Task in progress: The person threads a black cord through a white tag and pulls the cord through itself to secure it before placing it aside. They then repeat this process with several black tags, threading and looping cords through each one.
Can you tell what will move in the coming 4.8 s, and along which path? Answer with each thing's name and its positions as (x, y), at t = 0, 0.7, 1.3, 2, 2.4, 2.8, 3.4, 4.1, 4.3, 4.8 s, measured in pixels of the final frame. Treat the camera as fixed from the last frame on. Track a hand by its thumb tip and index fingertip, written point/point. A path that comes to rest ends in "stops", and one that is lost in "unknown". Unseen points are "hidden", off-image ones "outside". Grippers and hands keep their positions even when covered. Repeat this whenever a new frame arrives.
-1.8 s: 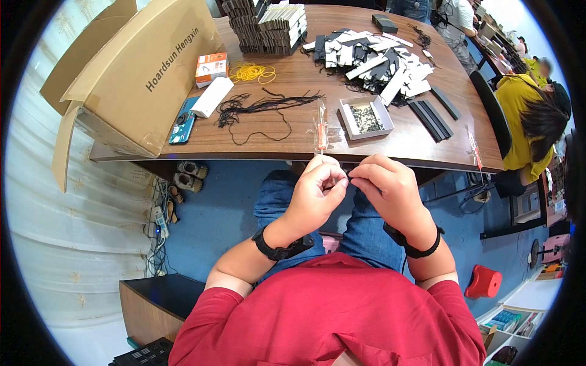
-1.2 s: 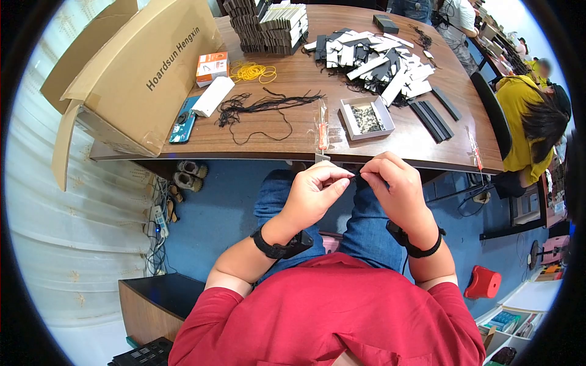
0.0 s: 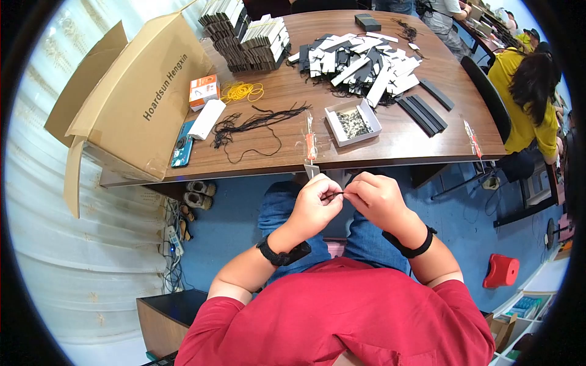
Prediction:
black cord: (337, 193) (346, 200) (338, 192) (338, 187) (343, 189) (346, 194) (342, 190) (340, 186) (342, 183) (310, 196)
left hand: (341, 199)/(340, 194) (343, 204)/(344, 200) (340, 197)/(338, 194) (333, 190)/(335, 189) (336, 193)/(341, 189) (339, 197)/(342, 191) (338, 194)/(340, 191) (329, 192)/(332, 189) (315, 192)/(318, 194) (306, 184)/(313, 190)
right hand: (348, 198)/(351, 193) (349, 197)/(353, 204) (344, 197)/(347, 193) (343, 193)/(346, 187) (349, 193)/(352, 190) (352, 196)/(355, 193) (348, 191)/(348, 188) (348, 186)/(350, 184) (363, 179)/(364, 180) (314, 194)/(314, 186)

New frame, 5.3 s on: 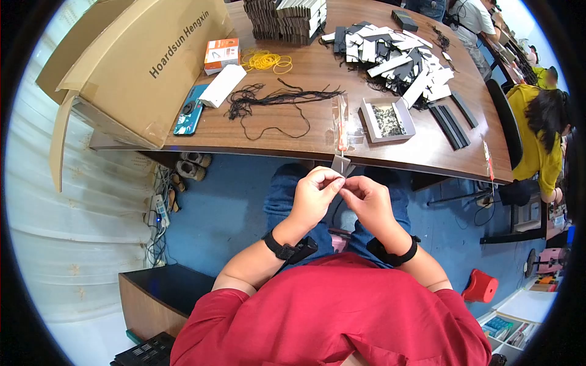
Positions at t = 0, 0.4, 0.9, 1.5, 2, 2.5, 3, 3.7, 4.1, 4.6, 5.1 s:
black cord: (341, 188) (342, 176) (342, 179) (335, 180) (336, 190) (340, 176) (326, 185) (356, 183) (361, 176) (386, 168) (400, 166)
white tag: (341, 166) (341, 166) (341, 166) (341, 166) (333, 181) (332, 186) (339, 190) (345, 194) (336, 215) (342, 213) (346, 207)
left hand: (342, 182)/(343, 178) (335, 176)/(336, 176) (338, 181)/(341, 180) (333, 186)/(333, 185) (337, 193)/(341, 193) (309, 183)/(315, 184) (296, 170)/(321, 161) (350, 204)/(349, 168) (344, 204)/(353, 200) (357, 212)/(369, 189) (348, 213)/(350, 211)
right hand: (342, 191)/(344, 185) (349, 178)/(342, 180) (341, 187)/(336, 187) (345, 176)/(349, 172) (339, 181)/(342, 178) (362, 166)/(359, 170) (347, 190)/(331, 176) (355, 179)/(348, 183) (379, 160)/(379, 158) (411, 142)/(407, 142) (407, 165)/(398, 172)

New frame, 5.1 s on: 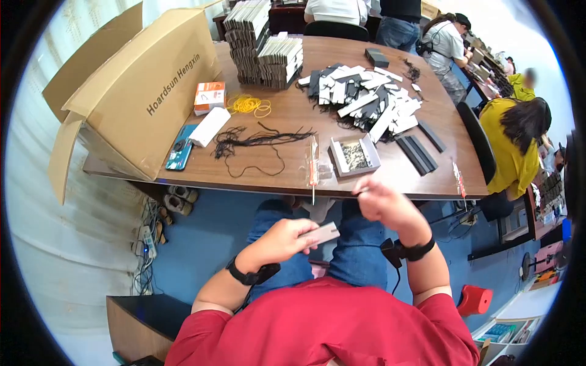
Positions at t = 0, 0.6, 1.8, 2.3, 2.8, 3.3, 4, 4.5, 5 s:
black cord: (359, 194) (387, 107) hidden hidden hidden hidden hidden hidden hidden
white tag: (320, 235) (354, 95) stops
bunch of black tags: (417, 155) (417, 155) (427, 144) (359, 182) (321, 200) (320, 208) (316, 213) (316, 218) (318, 213)
left hand: (317, 237)/(320, 236) (271, 181)/(259, 155) (299, 195)/(303, 189) (365, 183)/(372, 178) (326, 199)/(329, 190) (318, 218)/(322, 203) (321, 220)/(321, 208) (316, 220)/(316, 213) (320, 219)/(319, 207)
right hand: (364, 192)/(358, 199) (389, 90)/(383, 96) (426, 157)/(428, 156) (374, 198)/(355, 203) (330, 221)/(330, 210) (333, 220)/(332, 222) (331, 224)/(328, 216) (333, 225)/(328, 217) (337, 216)/(331, 204)

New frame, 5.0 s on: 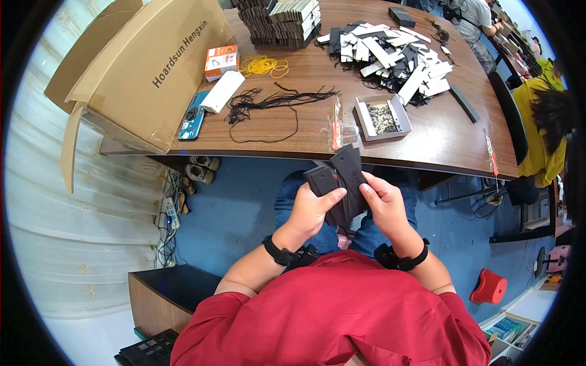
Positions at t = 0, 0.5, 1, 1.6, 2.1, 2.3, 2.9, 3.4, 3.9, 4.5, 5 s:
bunch of black tags: (341, 183) (339, 182) (333, 181) (335, 187) (339, 189) (338, 188) (335, 187) (446, 113) (467, 125) (458, 138) (340, 181)
left hand: (343, 190)/(341, 176) (341, 188)/(340, 173) (342, 186)/(339, 170) (344, 184)/(344, 171) (339, 192)/(332, 188) (342, 189)/(336, 182) (338, 186)/(338, 175) (310, 160)/(314, 160) (284, 109)/(287, 104) (281, 114)/(287, 113) (325, 179)/(324, 172)
right hand: (361, 186)/(355, 172) (365, 183)/(358, 175) (351, 187)/(352, 175) (352, 189)/(347, 177) (366, 181)/(366, 174) (355, 184)/(357, 175) (349, 188)/(345, 177) (458, 123)/(457, 118) (462, 128)/(461, 123) (447, 144)/(450, 135) (341, 196)/(338, 187)

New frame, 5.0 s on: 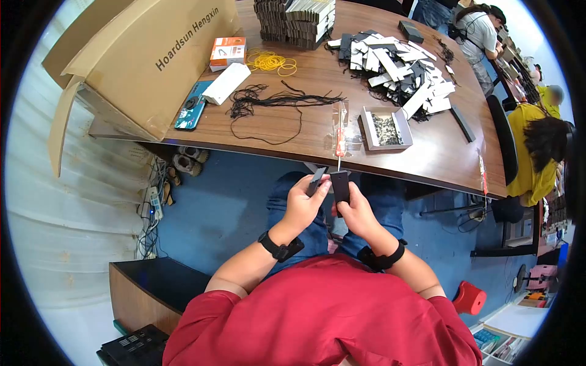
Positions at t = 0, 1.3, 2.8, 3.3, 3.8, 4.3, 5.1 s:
bunch of black tags: (340, 187) (322, 186) (423, 173) (338, 185) (332, 187) (338, 178) (340, 164)
left hand: (327, 184)/(326, 177) (333, 188)/(350, 194) (362, 214)/(366, 205) (333, 186)/(331, 177) (329, 183)/(327, 178) (333, 182)/(331, 173) (325, 175)/(324, 170)
right hand: (339, 202)/(337, 192) (348, 210)/(346, 193) (418, 179)/(417, 168) (339, 198)/(340, 185) (335, 204)/(336, 191) (336, 187)/(338, 179) (365, 184)/(364, 174)

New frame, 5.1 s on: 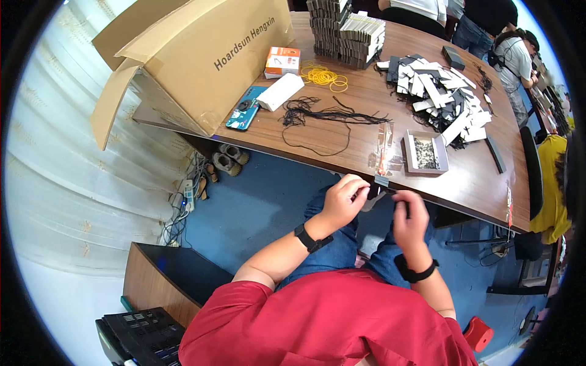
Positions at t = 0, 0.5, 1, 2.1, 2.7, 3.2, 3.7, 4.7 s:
white tag: hidden (284, 90) (278, 81) (388, 209) (389, 211) (398, 202) (391, 195) (381, 191)
slim stack of black tags: (495, 155) (495, 155) (495, 155) (495, 155) (495, 155) (495, 155) (494, 149) (484, 182)
left hand: (367, 190)/(367, 185) (273, 107)/(265, 99) (259, 90)/(259, 90) (373, 194)/(377, 188) (375, 197)/(378, 193) (375, 190)/(377, 186) (374, 188)/(372, 182) (347, 153)/(346, 150)
right hand: (402, 203)/(402, 193) (456, 184)/(457, 179) (455, 185)/(456, 181) (379, 205)/(378, 206) (379, 206)/(380, 211) (397, 213)/(399, 210) (497, 163)/(502, 148) (386, 206)/(387, 177)

